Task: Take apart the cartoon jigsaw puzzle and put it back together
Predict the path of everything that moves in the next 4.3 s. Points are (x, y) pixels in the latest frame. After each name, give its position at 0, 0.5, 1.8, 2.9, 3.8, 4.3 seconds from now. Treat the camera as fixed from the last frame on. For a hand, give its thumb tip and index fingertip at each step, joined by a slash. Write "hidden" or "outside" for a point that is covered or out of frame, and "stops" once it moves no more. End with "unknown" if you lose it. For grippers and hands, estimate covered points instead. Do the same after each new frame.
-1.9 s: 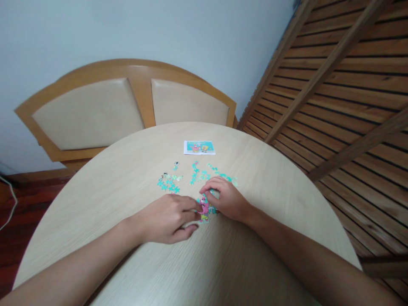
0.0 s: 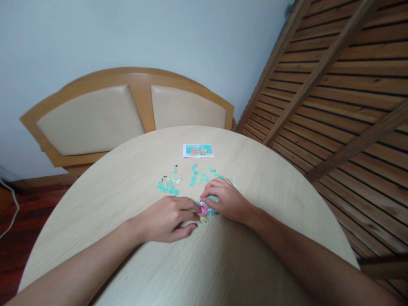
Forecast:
pink and turquoise puzzle piece: (195, 165) (195, 165) (198, 165) (196, 167) (199, 198) (199, 201)
left hand: (195, 227)/(202, 224) (196, 227)/(204, 224) (197, 227)/(205, 224) (196, 228)/(205, 224) (196, 229)/(202, 225) (194, 215)/(200, 222)
right hand: (201, 200)/(202, 200) (207, 178)/(206, 179) (201, 169)/(198, 166) (198, 171)/(195, 168) (200, 198)/(198, 197) (205, 196)/(200, 194)

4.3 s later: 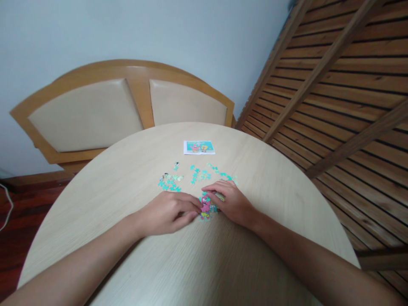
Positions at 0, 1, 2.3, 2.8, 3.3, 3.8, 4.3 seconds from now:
pink and turquoise puzzle piece: (201, 199) (198, 201) (198, 202) (197, 203) (192, 204) (192, 204) hidden
puzzle piece with black and yellow markings: (166, 174) (166, 174) (166, 174) (166, 174) (166, 175) (166, 174) (190, 187)
left hand: (197, 212)/(202, 219) (191, 199)/(195, 201) (195, 201)/(196, 204) (195, 198)/(196, 202) (163, 178)/(163, 177) (164, 175)/(163, 176) (188, 186)/(189, 187)
right hand: (206, 193)/(202, 192) (205, 219)/(201, 206) (207, 217)/(197, 207) (207, 217)/(197, 207) (208, 220)/(197, 207) (208, 222)/(196, 207) (207, 201)/(203, 193)

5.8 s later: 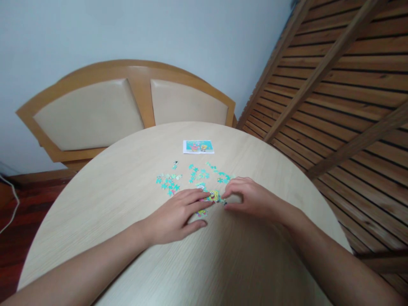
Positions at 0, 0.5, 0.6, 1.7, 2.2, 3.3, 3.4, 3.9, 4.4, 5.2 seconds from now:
puzzle piece with black and yellow markings: (224, 202) (219, 208) (219, 208) (217, 210) (217, 210) (217, 210) (217, 210) (217, 210) (217, 210) hidden
pale puzzle piece with black spot: (176, 162) (176, 162) (176, 162) (176, 162) (176, 162) (148, 165) (148, 165) (143, 168) (158, 166) (207, 210)
left hand: (206, 224)/(217, 204) (202, 224)/(213, 207) (201, 224)/(212, 208) (201, 224)/(211, 207) (196, 198)/(200, 191) (148, 167)/(147, 167) (147, 168)/(146, 168) (143, 171)/(140, 172) (159, 168)/(159, 170) (206, 208)/(207, 200)
right hand: (224, 207)/(224, 199) (219, 214)/(218, 205) (219, 215)/(218, 205) (227, 201)/(221, 202) (220, 207)/(215, 206) (220, 205)/(214, 206) (220, 205)/(214, 206) (220, 205)/(215, 206) (219, 205)/(215, 206) (207, 211)/(207, 210)

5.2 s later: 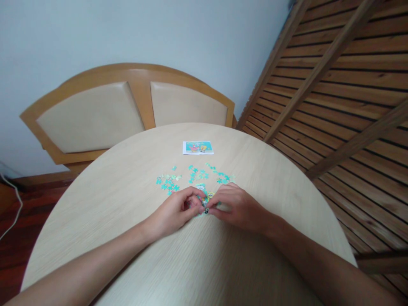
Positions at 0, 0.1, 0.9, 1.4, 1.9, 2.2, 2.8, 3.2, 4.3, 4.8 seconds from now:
left hand: (206, 208)/(207, 200) (206, 208)/(207, 202) (199, 214)/(205, 201) (199, 216)/(205, 203) (200, 216)/(202, 210) (200, 216)/(202, 211) (199, 217)/(202, 211) (199, 217)/(202, 211) (164, 174)/(165, 174) (162, 176)/(160, 178)
right hand: (207, 211)/(206, 210) (207, 210)/(206, 210) (207, 220)/(207, 209) (210, 216)/(208, 208) (208, 214)/(206, 207) (211, 214)/(209, 206) (215, 213)/(211, 206) stops

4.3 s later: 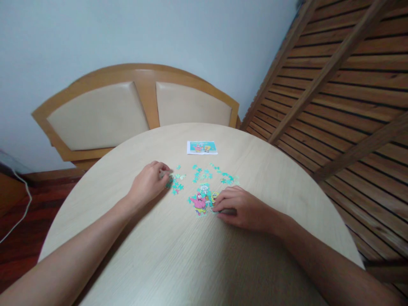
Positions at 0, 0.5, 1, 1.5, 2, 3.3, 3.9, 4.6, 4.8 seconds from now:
pale turquoise puzzle piece: (171, 175) (167, 176) (187, 181) (209, 208) (208, 205) (209, 210) (209, 210) hidden hidden
left hand: (168, 174)/(169, 173) (166, 175)/(164, 177) (185, 181)/(186, 184) (210, 207)/(203, 207) (210, 204)/(207, 204) (204, 216)/(210, 206) (205, 216)/(210, 207) (203, 219)/(209, 213) (202, 219)/(210, 214)
right hand: (219, 215)/(214, 215) (219, 214)/(214, 214) (217, 211)/(213, 214) (207, 212)/(207, 206) (207, 216)/(209, 205) (209, 216)/(208, 207) (213, 207)/(211, 205) (225, 183)/(223, 179) (224, 187)/(223, 183)

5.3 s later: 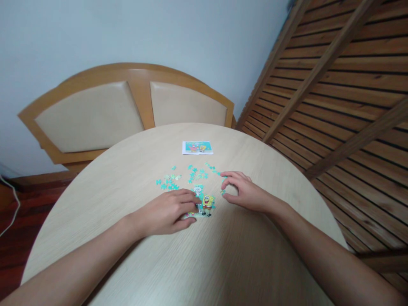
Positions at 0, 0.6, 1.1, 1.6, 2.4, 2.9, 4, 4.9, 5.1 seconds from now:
partly assembled cartoon puzzle: (200, 203) (198, 205) (198, 205) (198, 205) (198, 205) (198, 205) (202, 213) stops
turquoise and pale yellow puzzle piece: hidden (173, 177) (173, 177) (173, 177) (171, 178) (171, 178) (189, 190) (194, 198) (194, 198)
left hand: (197, 221)/(203, 217) (164, 173)/(167, 172) (163, 183)/(166, 180) (165, 179)/(166, 177) (170, 179)/(170, 178) (171, 180)/(171, 179) (188, 188)/(189, 190) (193, 194)/(198, 196) (193, 194)/(197, 195)
right hand: (225, 196)/(223, 191) (225, 188)/(223, 186) (229, 182)/(227, 182) (229, 182)/(225, 180) (228, 184)/(224, 179) (226, 184)/(222, 180) (215, 226)/(202, 213) stops

